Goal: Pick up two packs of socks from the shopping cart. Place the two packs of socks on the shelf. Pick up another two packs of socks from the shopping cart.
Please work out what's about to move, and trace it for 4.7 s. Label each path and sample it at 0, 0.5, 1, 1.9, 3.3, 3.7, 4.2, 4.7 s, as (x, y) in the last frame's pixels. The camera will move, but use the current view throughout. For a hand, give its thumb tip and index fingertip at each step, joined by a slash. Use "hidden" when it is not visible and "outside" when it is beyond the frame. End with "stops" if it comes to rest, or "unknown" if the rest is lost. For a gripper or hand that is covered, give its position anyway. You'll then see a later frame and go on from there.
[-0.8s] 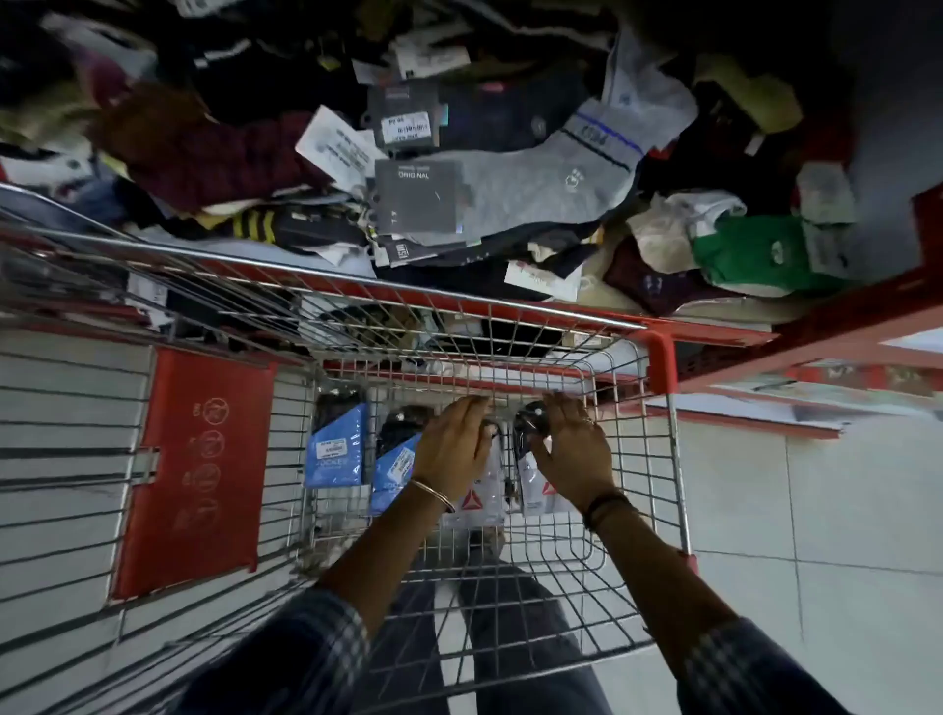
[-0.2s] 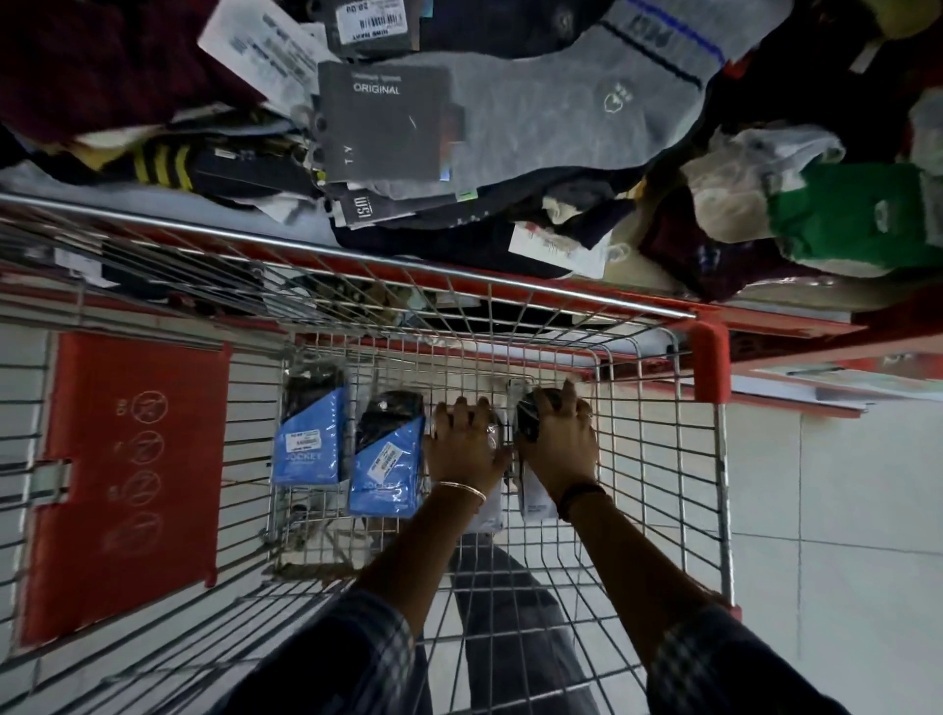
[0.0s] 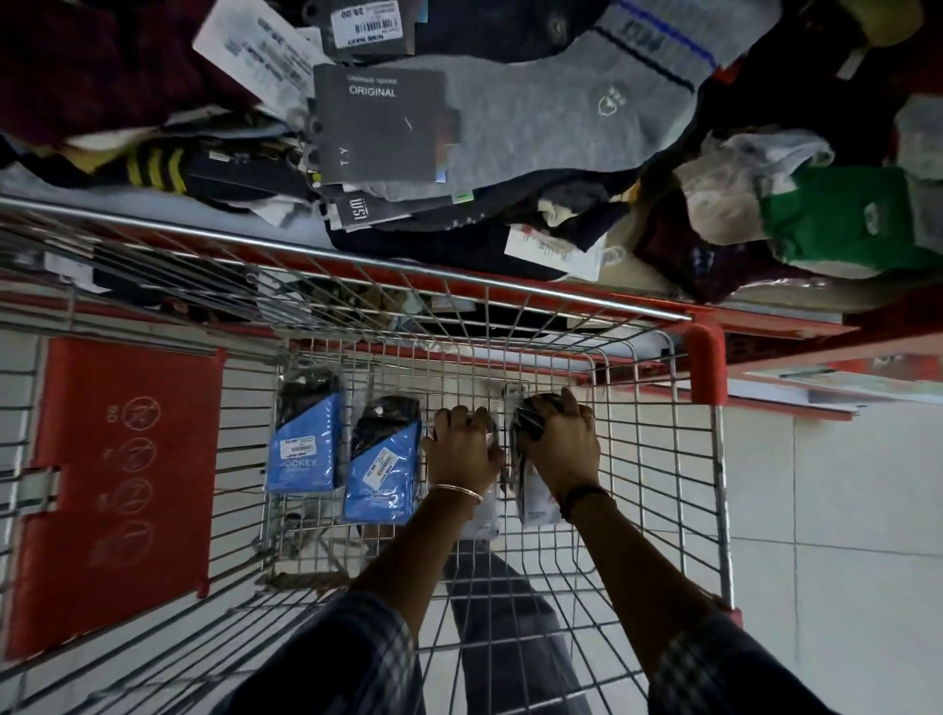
grey Reebok sock pack: (483, 478) (466, 481) (432, 404) hidden hidden hidden hidden hidden
grey Reebok sock pack: (535, 463) (545, 460) (634, 389) hidden hidden hidden hidden hidden
blue Jockey sock pack: (305, 433) (305, 433) (305, 433) (305, 433) (305, 433) (305, 433) (312, 438) (328, 442)
left hand: (493, 452)/(482, 427) (483, 447)/(474, 409) (470, 364)/(431, 257) unknown
right hand: (525, 428)/(533, 400) (528, 438)/(545, 399) (625, 364)/(702, 277) unknown

